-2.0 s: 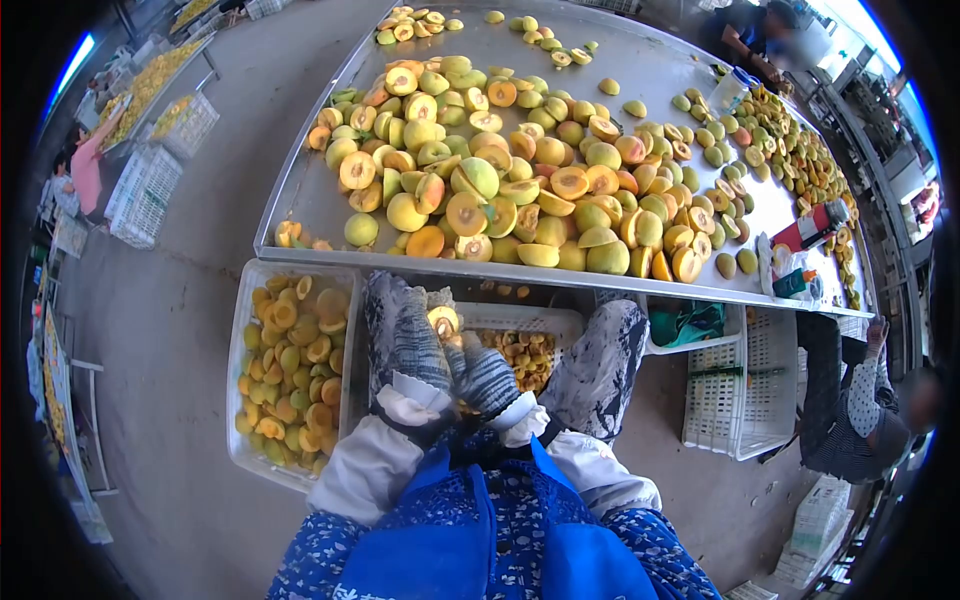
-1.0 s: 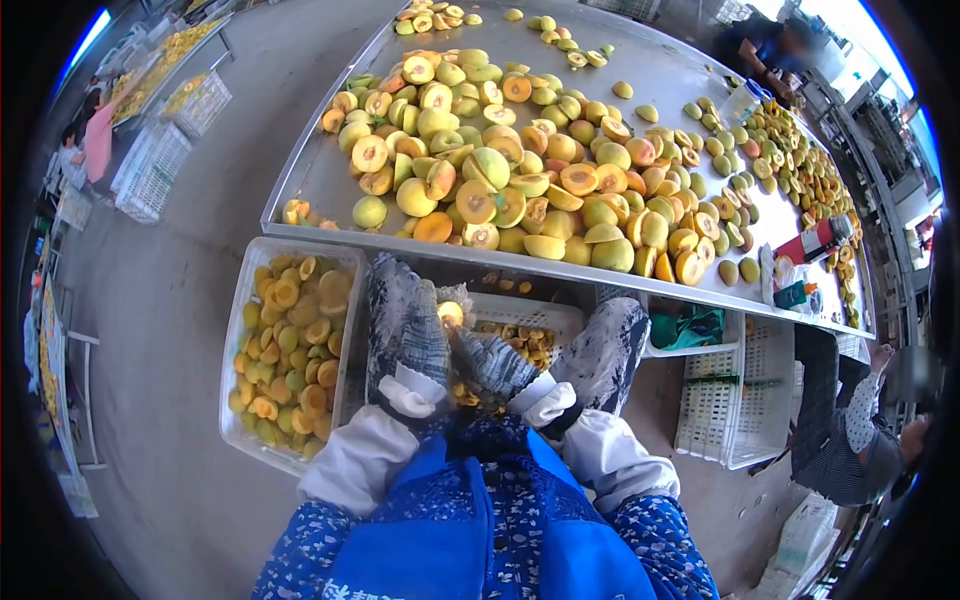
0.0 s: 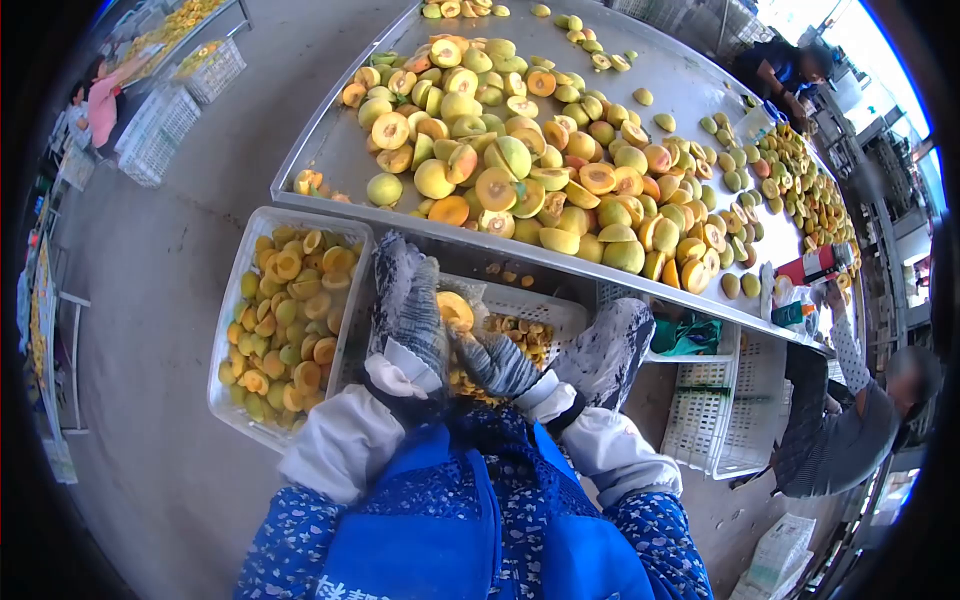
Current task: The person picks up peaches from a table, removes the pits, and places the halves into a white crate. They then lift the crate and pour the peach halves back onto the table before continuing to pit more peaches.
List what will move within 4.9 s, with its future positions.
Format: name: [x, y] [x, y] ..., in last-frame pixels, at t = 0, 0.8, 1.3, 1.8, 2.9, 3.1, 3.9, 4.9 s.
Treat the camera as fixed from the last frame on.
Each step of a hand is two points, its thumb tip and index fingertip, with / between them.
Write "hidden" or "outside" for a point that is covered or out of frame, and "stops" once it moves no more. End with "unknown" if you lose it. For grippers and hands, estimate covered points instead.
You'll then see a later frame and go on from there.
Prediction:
yellow-green peach half: [384, 189] [384, 189] [390, 175] [456, 280] [480, 303] [470, 308] [474, 314] [486, 309]
metal pitting knife: [454, 331] hidden hidden [483, 321] [475, 317] [473, 320] [476, 328] hidden
left hand: [432, 263]/[437, 250] [303, 226]/[299, 225] [397, 191]/[378, 161] [423, 241]/[454, 251] [460, 292]/[457, 267] [446, 304]/[447, 281] [463, 283]/[471, 291] [485, 273]/[492, 293]
right hand: [461, 366]/[447, 342] [470, 377]/[490, 371] [479, 358]/[490, 352] [487, 340]/[485, 340] [471, 338]/[485, 337] [469, 339]/[480, 337] [477, 337]/[464, 345] [482, 339]/[469, 334]

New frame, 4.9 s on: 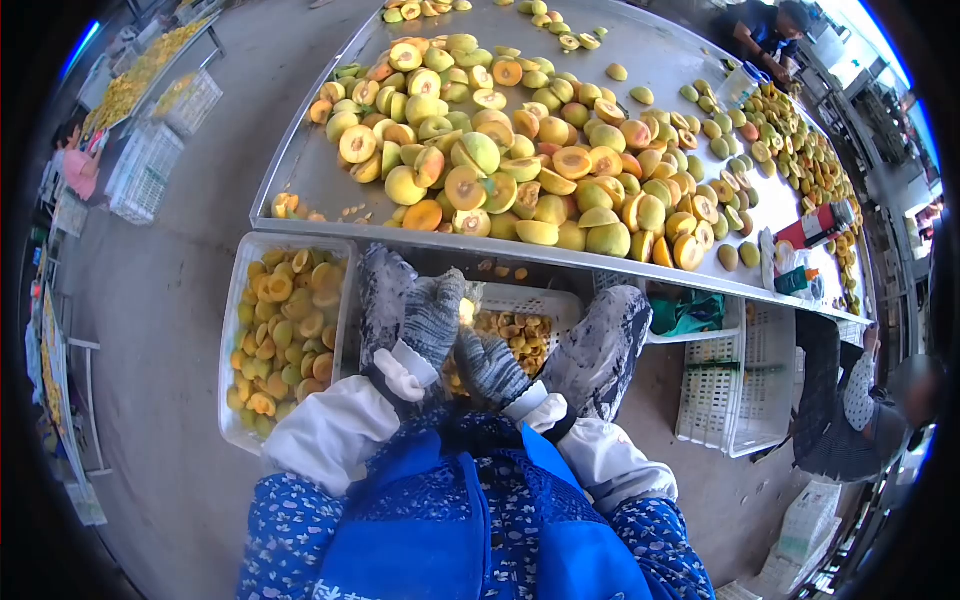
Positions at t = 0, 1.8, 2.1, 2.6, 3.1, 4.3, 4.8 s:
yellow peach half: [403, 186] [403, 186] [405, 163] [402, 255] [437, 285] [465, 309] [388, 299]
left hand: [459, 276]/[470, 295] [304, 207]/[291, 189] [429, 197]/[400, 160] [380, 223]/[407, 217] [424, 263]/[441, 255] [459, 288]/[472, 282] [355, 272]/[373, 264]
right hand: [463, 344]/[452, 339] [445, 374]/[437, 344] [466, 370]/[459, 348] [461, 302]/[455, 292] [446, 297]/[449, 297] [457, 332]/[452, 338] [474, 355]/[462, 356]

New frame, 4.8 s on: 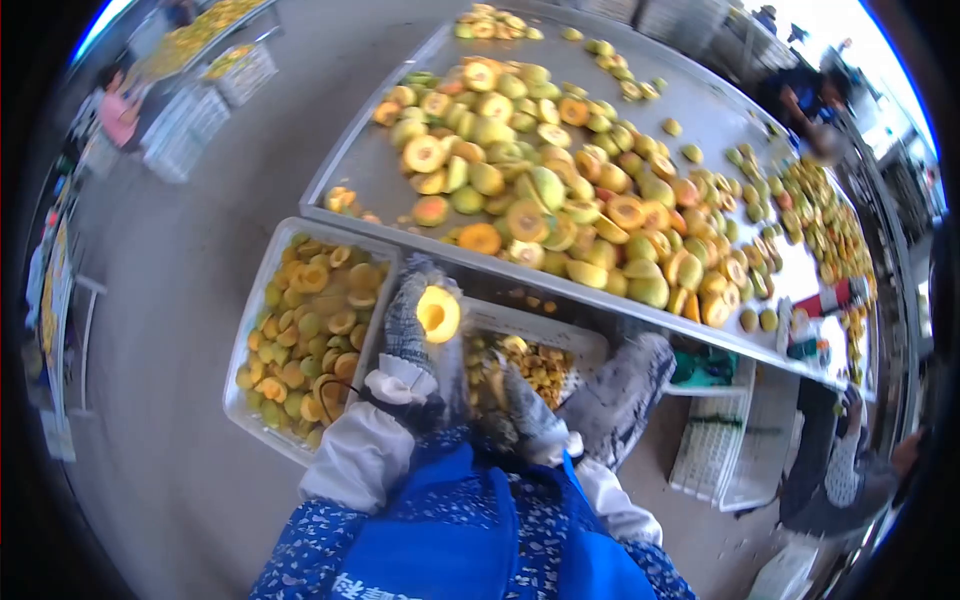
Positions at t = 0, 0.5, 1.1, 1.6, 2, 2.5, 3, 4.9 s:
orange-fleshed peach half: [425, 153] [425, 153] [440, 156] [449, 279] [479, 314] [484, 333] [468, 353] [479, 346]
metal pitting knife: hidden hidden hidden [500, 326] [491, 323] [487, 346] [476, 362] hidden
left hand: [413, 282]/[430, 277] [299, 240]/[282, 236] [444, 163]/[431, 140] [429, 242]/[455, 251] [474, 288]/[468, 273] [460, 297]/[457, 285] [475, 307]/[471, 295] [481, 315]/[473, 289]
right hand: [518, 381]/[503, 380] [491, 393]/[495, 367] [497, 381]/[498, 353] [501, 341]/[506, 328] [496, 338]/[509, 336] [487, 358]/[504, 360] [478, 368]/[491, 372] [471, 392]/[469, 375]

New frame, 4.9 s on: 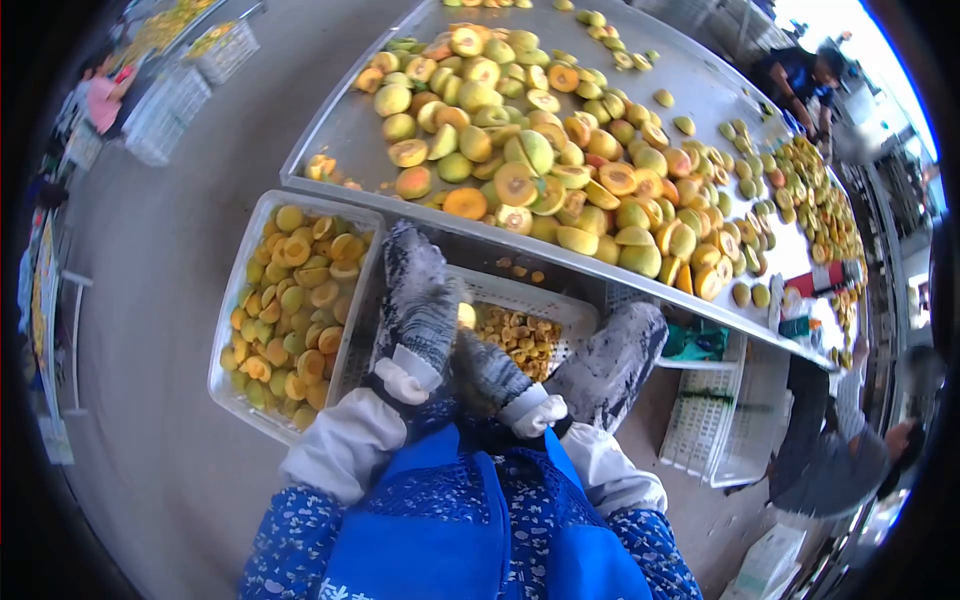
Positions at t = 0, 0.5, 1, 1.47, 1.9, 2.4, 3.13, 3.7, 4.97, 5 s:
orange-fleshed peach half: [465, 315] [501, 322] hidden hidden hidden hidden hidden hidden hidden hidden
orange-fleshed peach half: [406, 153] [406, 153] [406, 153] [406, 153] [417, 147] [435, 218] [483, 270] [486, 288] [477, 303] [478, 303]
metal pitting knife: hidden hidden hidden hidden hidden [495, 298] [488, 278] [486, 297] [487, 312] [488, 313]
left hand: [468, 281]/[458, 255] [494, 303]/[497, 287] [354, 233]/[345, 213] [318, 194]/[311, 199] [429, 152]/[400, 134] [412, 182]/[453, 195] [482, 265]/[484, 249] [484, 274]/[482, 259] [454, 263]/[455, 255] [454, 263]/[454, 254]
right hand: [458, 364]/[456, 346] [491, 348]/[466, 349] [464, 370]/[468, 357] [471, 352]/[463, 367] [498, 345]/[480, 341] [499, 312]/[498, 297] [494, 291]/[489, 295] [492, 308]/[486, 304] [494, 328]/[504, 330] [494, 328]/[504, 329]

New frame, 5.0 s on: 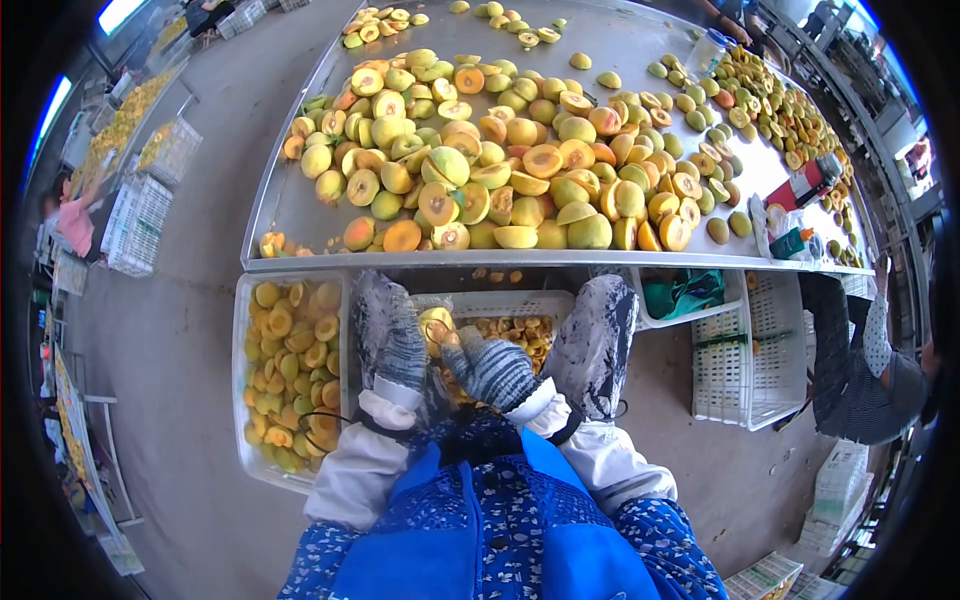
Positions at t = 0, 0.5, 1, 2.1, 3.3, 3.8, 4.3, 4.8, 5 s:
orange-fleshed peach half: [435, 327] [440, 335] [442, 353] hidden hidden hidden hidden hidden hidden
yellow peach half: [362, 187] [362, 187] [362, 187] [362, 187] [346, 164] [381, 303] [404, 323] [428, 328] [434, 341]
metal pitting knife: [441, 334] [446, 342] [450, 361] hidden hidden [440, 328] [428, 328] [437, 337] [446, 349]
left hand: [396, 298]/[397, 289] [411, 297]/[404, 283] [441, 312]/[439, 308] [296, 316]/[299, 317] [361, 177]/[357, 175] [336, 284]/[358, 270] [391, 313]/[375, 281] [395, 306]/[387, 285] [412, 305]/[428, 300]
right hand: [449, 348]/[464, 344] [449, 355]/[467, 351] [450, 369]/[457, 356] [487, 376]/[471, 383] [467, 381]/[462, 361] [452, 354]/[441, 326] [440, 352]/[432, 330] [440, 353]/[457, 351] [448, 359]/[465, 345]

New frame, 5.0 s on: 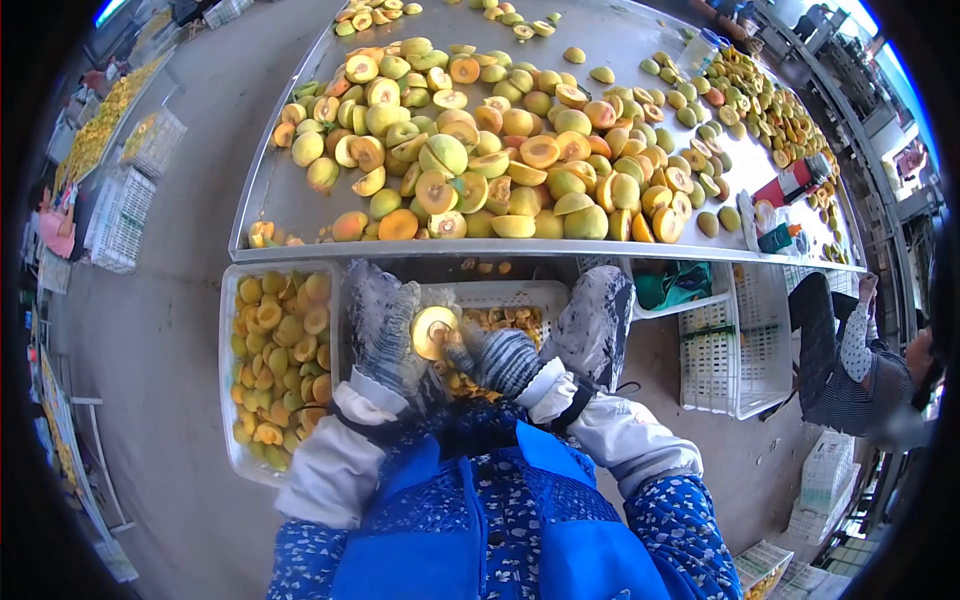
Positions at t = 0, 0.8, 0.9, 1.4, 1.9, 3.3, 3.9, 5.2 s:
yellow peach half: [435, 331] [439, 332] [438, 331] [439, 324] [449, 316] [436, 314] [443, 318] hidden
left hand: [413, 294]/[429, 289] [433, 326]/[435, 309] [438, 330]/[435, 310] [434, 330]/[425, 303] [426, 291]/[440, 299] [410, 277]/[424, 283] [416, 269]/[440, 275] [292, 283]/[276, 272]
right hand: [448, 349]/[464, 335] [453, 351]/[464, 342] [451, 351]/[458, 338] [447, 347]/[456, 332] [452, 352]/[447, 349] [441, 362]/[430, 343] [441, 355]/[429, 354] [445, 350]/[449, 356]

